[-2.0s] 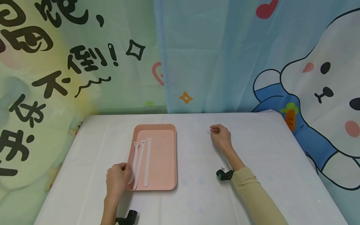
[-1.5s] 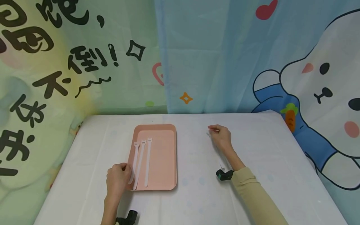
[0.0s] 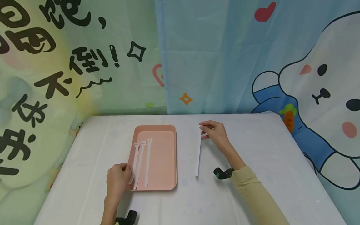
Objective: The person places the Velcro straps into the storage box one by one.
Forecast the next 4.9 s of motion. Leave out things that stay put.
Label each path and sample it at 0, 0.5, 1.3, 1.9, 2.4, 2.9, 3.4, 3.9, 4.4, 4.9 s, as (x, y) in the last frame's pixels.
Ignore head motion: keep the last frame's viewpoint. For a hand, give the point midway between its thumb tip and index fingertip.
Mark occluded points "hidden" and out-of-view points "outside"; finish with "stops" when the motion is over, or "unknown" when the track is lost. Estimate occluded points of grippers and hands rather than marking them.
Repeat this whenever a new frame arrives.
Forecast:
white Velcro strap: (199, 152) (188, 152) (173, 153) (165, 155) (159, 156) (156, 156) stops
right hand: (207, 125) (197, 125) (182, 126) (174, 128) (167, 130) (164, 131) (162, 133) (163, 134) (164, 133) (168, 132)

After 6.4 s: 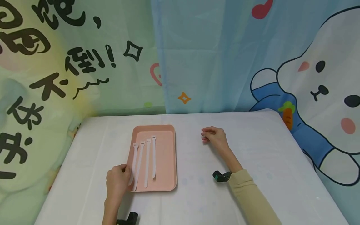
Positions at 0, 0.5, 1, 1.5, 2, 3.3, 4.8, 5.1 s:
white Velcro strap: (228, 149) (228, 149) (228, 149) (228, 149) (229, 148) (221, 145) (181, 147) (174, 150)
right hand: (209, 131) (222, 130) (228, 128) (228, 127) (229, 125) (222, 118) (188, 119) (182, 121)

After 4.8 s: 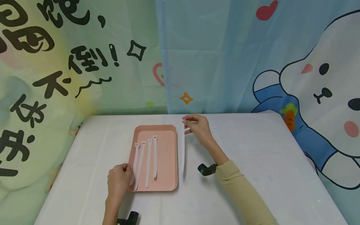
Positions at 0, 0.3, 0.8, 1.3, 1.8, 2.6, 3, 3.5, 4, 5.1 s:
white Velcro strap: (183, 148) (176, 150) (165, 156) (161, 160) (162, 162) (161, 163) (167, 163) stops
right hand: (190, 119) (184, 122) (173, 128) (169, 133) (167, 137) (169, 140) (171, 141) (172, 138) (180, 134) (220, 126)

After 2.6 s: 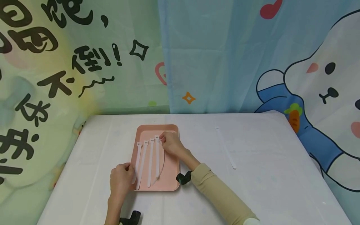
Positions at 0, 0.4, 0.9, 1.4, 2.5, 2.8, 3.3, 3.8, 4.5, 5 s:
right hand: (171, 140) (173, 140) (174, 138) (183, 134) (223, 127) (228, 125) (225, 127) (225, 128) (227, 125) (228, 120)

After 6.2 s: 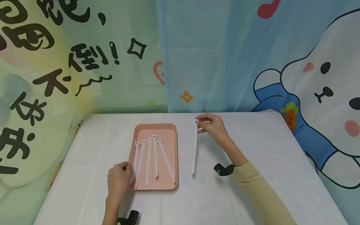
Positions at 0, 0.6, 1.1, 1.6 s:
white Velcro strap: (195, 147) (179, 148) (170, 151) (169, 155)
right hand: (204, 120) (188, 121) (179, 126) (175, 130)

